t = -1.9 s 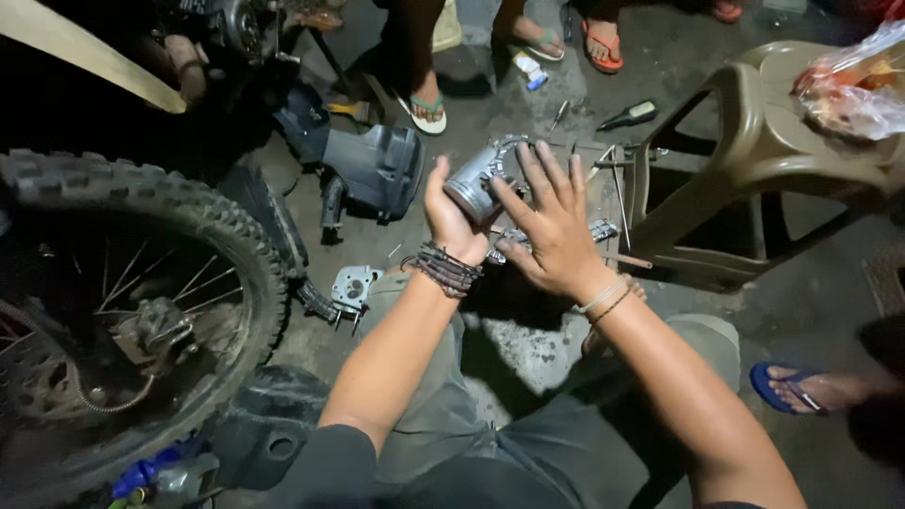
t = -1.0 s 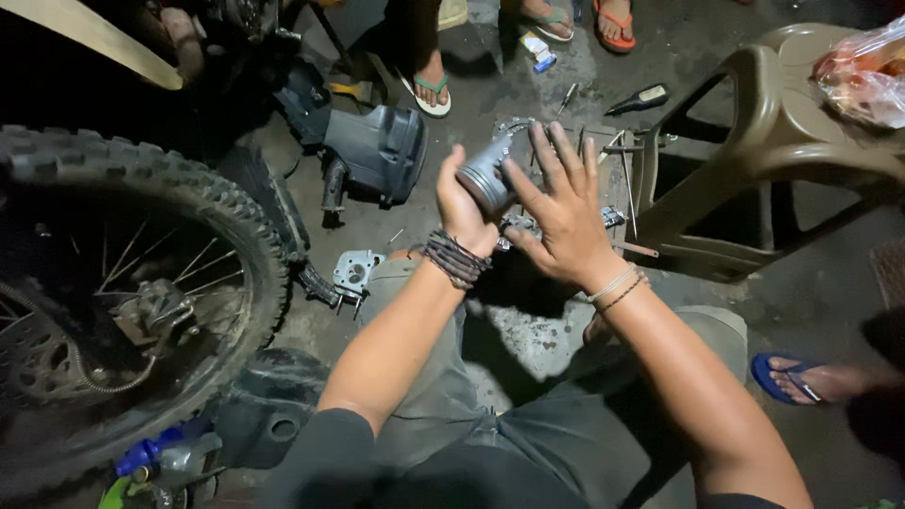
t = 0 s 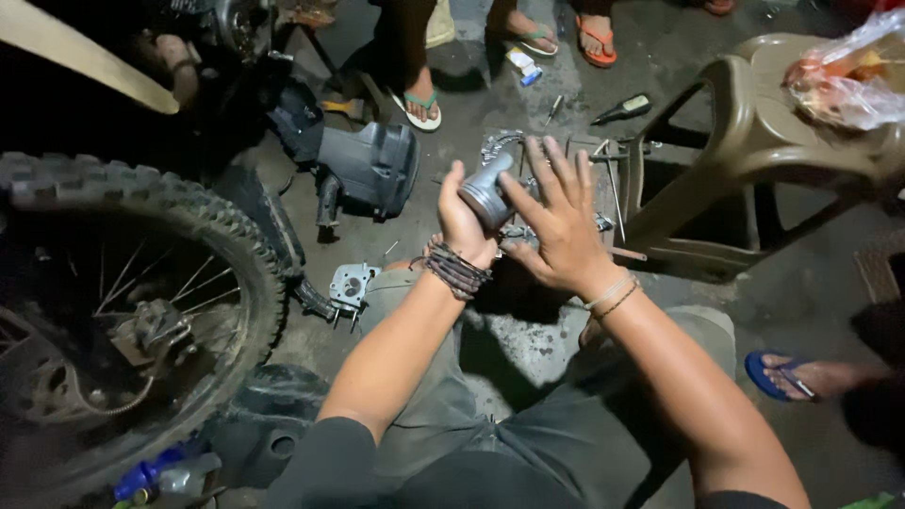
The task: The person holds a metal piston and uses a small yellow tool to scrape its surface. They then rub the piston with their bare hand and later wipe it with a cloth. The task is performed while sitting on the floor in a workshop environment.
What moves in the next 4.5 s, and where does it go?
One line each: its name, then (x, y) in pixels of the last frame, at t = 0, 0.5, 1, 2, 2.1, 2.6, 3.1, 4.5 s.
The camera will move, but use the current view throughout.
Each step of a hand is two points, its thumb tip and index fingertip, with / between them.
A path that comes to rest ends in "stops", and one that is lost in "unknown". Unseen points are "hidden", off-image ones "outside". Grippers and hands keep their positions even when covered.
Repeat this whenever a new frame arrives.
silver metal piston: (488, 194) (549, 212) (543, 218) (496, 209) (485, 198) (480, 192) (497, 204) (498, 198)
left hand: (460, 160)/(486, 174) (535, 170)/(564, 187) (529, 173)/(555, 189) (474, 171)/(505, 184) (456, 166)/(501, 168) (453, 157)/(487, 170) (472, 168)/(503, 184) (484, 154)/(512, 172)
right hand: (500, 251)/(496, 176) (556, 273)/(569, 198) (546, 268)/(557, 199) (504, 260)/(504, 196) (507, 265)/(502, 197) (494, 264)/(495, 197) (501, 254)/(502, 186) (493, 250)/(493, 179)

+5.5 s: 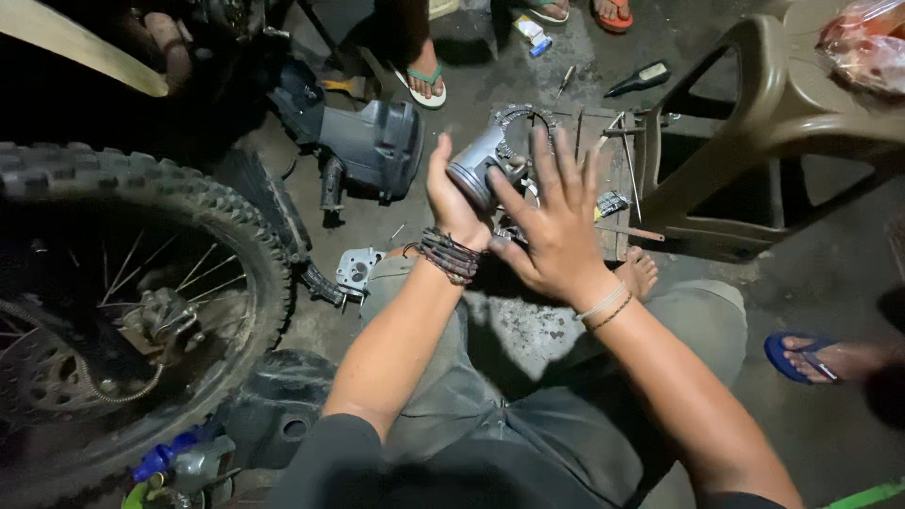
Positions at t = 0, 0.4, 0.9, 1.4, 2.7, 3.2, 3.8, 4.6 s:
silver metal piston: (478, 167) (479, 165) (467, 161) (474, 165) (447, 149) (470, 157) (560, 158) (587, 161)
small grey cloth: hidden hidden (519, 219) (519, 219) (519, 219) (570, 214) (681, 179) (729, 154)
left hand: (448, 127)/(488, 143) (447, 130)/(489, 143) (428, 128)/(470, 137) (442, 136)/(482, 144) (401, 132)/(450, 128) (428, 131)/(469, 132) (508, 120)/(558, 137) (528, 122)/(595, 139)
right hand: (488, 247)/(484, 171) (489, 246)/(485, 171) (502, 238)/(500, 170) (497, 234)/(493, 164) (550, 225)/(559, 194) (574, 211)/(587, 214) (648, 190)/(663, 173) (662, 189)/(653, 182)

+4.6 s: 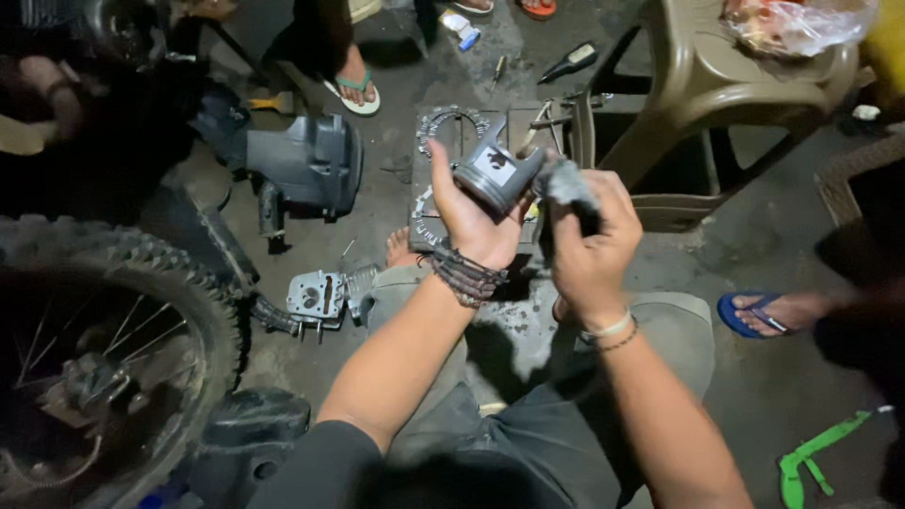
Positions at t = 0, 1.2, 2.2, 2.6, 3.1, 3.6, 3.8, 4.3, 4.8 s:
silver metal piston: (496, 168) (451, 167) (439, 171) (438, 166) (439, 167) (427, 175) (428, 175) (432, 173) (424, 173)
small grey cloth: (566, 188) (464, 216) (458, 211) (421, 271) (422, 235) (416, 227) (401, 252) (426, 220) (406, 244)
left hand: (428, 137)/(502, 144) (413, 149)/(478, 145) (415, 151)/(458, 147) (397, 150)/(456, 148) (399, 155)/(466, 151) (395, 159)/(447, 154) (386, 153)/(454, 162) (381, 155)/(448, 145) (388, 161)/(449, 153)
right hand: (568, 192)/(557, 187) (469, 210)/(467, 196) (470, 203)/(464, 185) (450, 250)/(437, 237) (453, 211)/(441, 204) (450, 212)/(447, 194) (429, 237)/(421, 232) (480, 203)/(465, 183) (430, 229)/(426, 210)

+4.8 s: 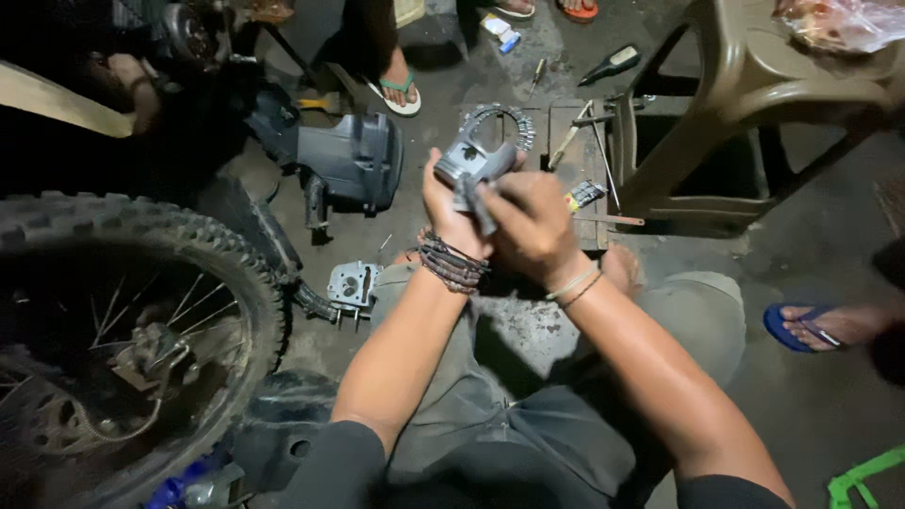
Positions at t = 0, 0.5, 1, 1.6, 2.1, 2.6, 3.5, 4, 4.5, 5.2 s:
silver metal piston: (472, 161) (467, 168) (473, 163) (465, 163) (462, 161) (464, 166) (459, 168) (468, 174) (461, 160) (451, 163)
small grey cloth: (475, 204) (477, 203) (509, 159) (474, 185) (452, 211) (502, 164) (484, 187) (560, 120) (452, 205) (465, 201)
left hand: (440, 149)/(497, 143) (435, 155)/(481, 149) (437, 146)/(479, 144) (442, 152)/(478, 149) (435, 151)/(476, 147) (431, 148)/(471, 141) (433, 148)/(469, 141) (432, 154)/(474, 162) (427, 150)/(474, 144) (426, 144)/(463, 142)
right hand: (481, 209)/(478, 191) (550, 149)/(545, 133) (539, 173)/(524, 144) (463, 216)/(469, 186) (455, 246)/(457, 209) (513, 172)/(506, 152) (479, 189)/(478, 175) (572, 145)/(555, 133) (452, 251)/(454, 207) (466, 195)/(463, 192)

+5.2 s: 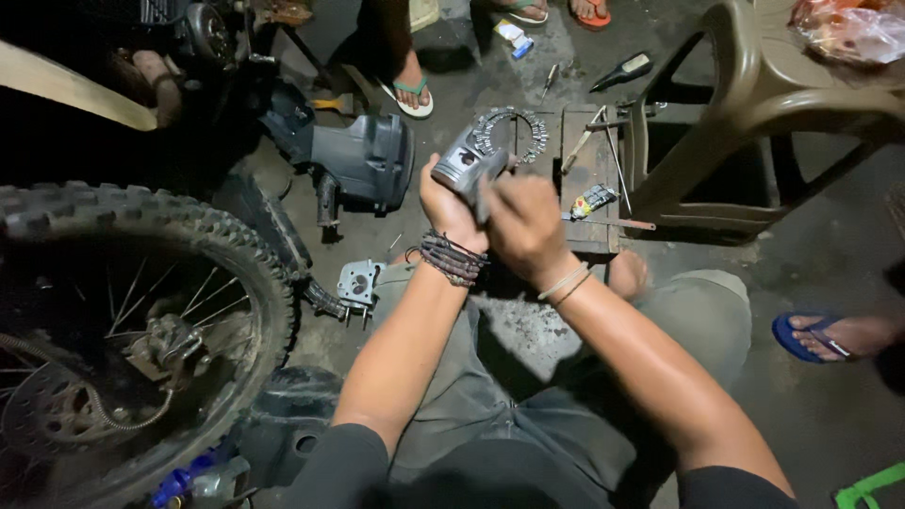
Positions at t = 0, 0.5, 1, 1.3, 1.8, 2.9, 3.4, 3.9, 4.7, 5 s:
silver metal piston: (470, 163) (485, 174) (479, 167) (473, 165) (480, 161) (481, 172) (543, 167) (556, 175) (551, 180) (544, 174)
small grey cloth: (484, 199) (562, 130) (502, 186) (494, 184) (506, 175) (545, 183) (567, 211) hidden hidden hidden
left hand: (446, 143)/(481, 142) (448, 150)/(486, 159) (445, 149)/(486, 147) (440, 145)/(484, 142) (453, 148)/(485, 152) (438, 130)/(482, 153) (506, 119)/(548, 143) (524, 130)/(552, 149) (523, 142)/(548, 155) (515, 139)/(548, 153)
right hand: (485, 194)/(481, 190) (568, 149)/(565, 129) (498, 186)/(499, 191) (490, 184)/(492, 191) (501, 182)/(501, 174) (545, 198)/(550, 184) (569, 235)/(574, 181) (586, 203)/(574, 149) (585, 211)/(567, 160) (594, 211)/(572, 162)

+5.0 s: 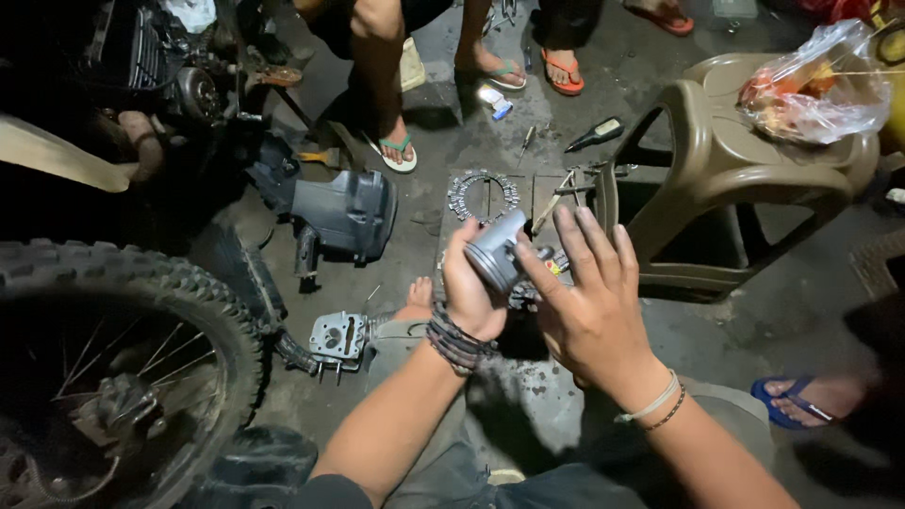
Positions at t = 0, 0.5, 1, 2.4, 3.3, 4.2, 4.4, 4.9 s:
silver metal piston: (499, 250) (519, 264) (518, 259) (506, 257) (496, 249) (476, 244) (498, 253) (485, 251)
left hand: (471, 216)/(503, 230) (491, 227)/(514, 246) (489, 223)/(509, 239) (479, 222)/(502, 239) (467, 214)/(492, 235) (450, 213)/(471, 229) (469, 223)/(491, 239) (448, 215)/(480, 231)
right hand: (543, 292)/(518, 247) (547, 301)/(522, 249) (539, 304)/(522, 245) (541, 306)/(518, 243) (539, 304)/(508, 243) (532, 308)/(497, 254) (531, 296)/(501, 239) (526, 299)/(495, 248)

